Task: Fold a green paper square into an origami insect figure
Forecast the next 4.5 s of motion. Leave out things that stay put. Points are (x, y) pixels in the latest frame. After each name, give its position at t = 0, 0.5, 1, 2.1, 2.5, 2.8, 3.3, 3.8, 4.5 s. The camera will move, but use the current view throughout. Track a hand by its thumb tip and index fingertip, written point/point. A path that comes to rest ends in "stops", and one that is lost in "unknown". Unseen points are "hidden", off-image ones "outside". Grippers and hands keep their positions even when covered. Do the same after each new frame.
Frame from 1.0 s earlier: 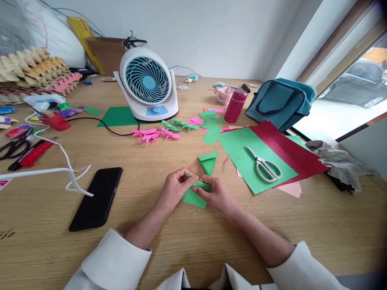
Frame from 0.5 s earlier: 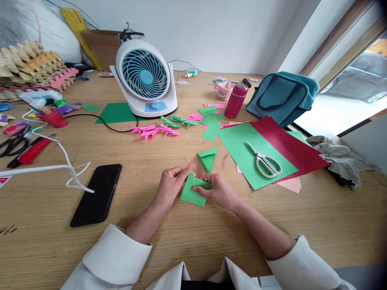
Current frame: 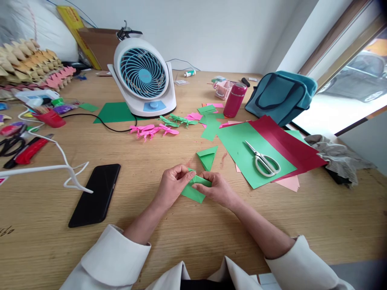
left hand: (197, 172)/(186, 181) (200, 178)/(191, 184) (185, 166)/(192, 171) (198, 182)/(200, 175) (200, 183)/(197, 183) (200, 182)/(198, 183) (199, 182)/(197, 184) (194, 180)/(196, 183) (197, 181)/(197, 181)

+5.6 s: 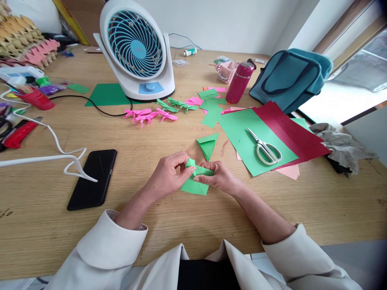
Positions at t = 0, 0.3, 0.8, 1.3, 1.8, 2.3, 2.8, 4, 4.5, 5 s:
green origami paper square: (196, 179) (196, 179) (198, 175) (197, 171) (198, 171) (198, 171) (196, 173) stops
left hand: (193, 167)/(187, 173) (193, 168)/(187, 174) (198, 170)/(192, 170) (199, 169)/(195, 171) (196, 166)/(193, 171) (194, 165)/(189, 172) (195, 165)/(187, 172) (199, 168)/(193, 172) (200, 166)/(194, 172) (197, 161)/(196, 167)
right hand: (192, 180)/(202, 180) (192, 179)/(202, 180) (194, 172)/(205, 176) (195, 171)/(202, 177) (196, 171)/(203, 177) (193, 173)/(202, 177) stops

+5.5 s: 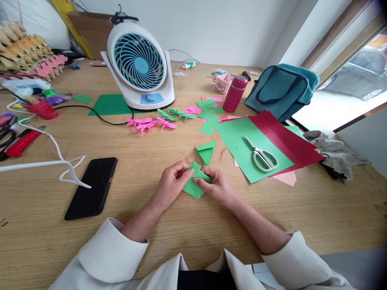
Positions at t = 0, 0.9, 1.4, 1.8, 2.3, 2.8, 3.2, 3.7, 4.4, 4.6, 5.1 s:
green origami paper square: (195, 180) (192, 177) (197, 166) (199, 175) (203, 193) (202, 193) (200, 192) (200, 191) (200, 190) (202, 191) (205, 196)
left hand: (195, 170)/(191, 178) (188, 164)/(185, 175) (190, 167)/(185, 152) (192, 174)/(195, 178) (191, 191)/(196, 196) (193, 203)/(198, 204) (194, 204)/(196, 207) (195, 202)/(197, 205) (190, 199)/(194, 202) (186, 199)/(192, 204) (187, 204)/(191, 211)
right hand: (192, 180)/(202, 183) (193, 179)/(199, 182) (204, 171)/(204, 174) (206, 177)/(204, 179) (214, 201)/(211, 202) (215, 202)/(212, 205) (212, 205)/(213, 206) (213, 201)/(212, 200) (220, 193)/(216, 194) (220, 189)/(217, 190) (217, 189)/(212, 179)

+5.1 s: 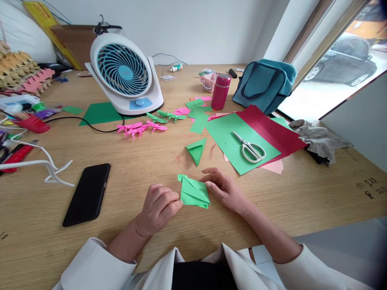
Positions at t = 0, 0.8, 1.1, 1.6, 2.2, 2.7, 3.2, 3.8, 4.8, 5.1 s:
green origami paper square: (194, 191) (197, 180) (195, 182) (194, 181) (191, 183) (189, 186) (190, 182) (183, 179) (178, 179) (175, 186)
left hand: (177, 200)/(181, 205) (179, 186)/(182, 181) (187, 195)/(185, 172) (187, 198)/(189, 173) (191, 198)/(185, 166) (189, 195)/(186, 174) (183, 183)/(185, 190) (171, 172)/(178, 171) (175, 181)/(177, 170) (171, 180)/(175, 166)
right hand: (205, 183)/(202, 175) (208, 177)/(207, 175) (208, 178)/(205, 176) (208, 179)/(206, 177) (204, 186)/(202, 183) (203, 188)/(201, 186) (198, 180)/(198, 172) (195, 176)/(188, 170) (194, 176)/(190, 165) (190, 182)/(188, 165)

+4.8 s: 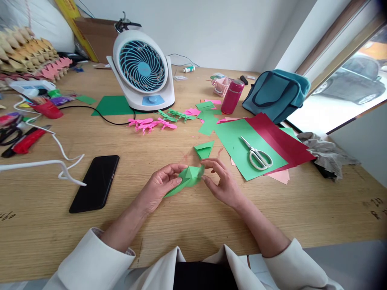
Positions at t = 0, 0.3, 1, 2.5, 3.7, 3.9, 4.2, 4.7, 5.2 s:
green origami paper square: (187, 178) (184, 184) (187, 186) (197, 198) (201, 206) (199, 202) (197, 190) (198, 187) (198, 186)
left hand: (185, 179)/(187, 168) (182, 177)/(185, 164) (183, 180)/(187, 165) (186, 187)/(193, 181) (190, 180)/(189, 171) (190, 187)/(191, 172) (184, 178)/(184, 171) stops
right hand: (203, 177)/(200, 165) (199, 181)/(198, 165) (196, 182)/(194, 169) (203, 191)/(199, 177) (200, 184)/(206, 185) (200, 181)/(206, 183) (210, 173)/(210, 169) (212, 165)/(215, 168) (212, 165)/(215, 167)

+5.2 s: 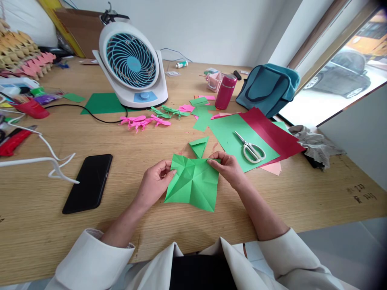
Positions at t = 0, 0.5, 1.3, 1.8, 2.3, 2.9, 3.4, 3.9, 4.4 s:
green origami paper square: (193, 181) (192, 180) (188, 186) (188, 189) (188, 189) (194, 190) (194, 196) (193, 196) (193, 175)
left hand: (178, 171)/(178, 169) (183, 173)/(179, 170) (184, 173)/(182, 169) (184, 176)/(181, 171) (186, 173)/(183, 171) (192, 172)/(191, 172) (194, 176)/(195, 176) (195, 176)/(191, 177) (187, 164)/(185, 162)

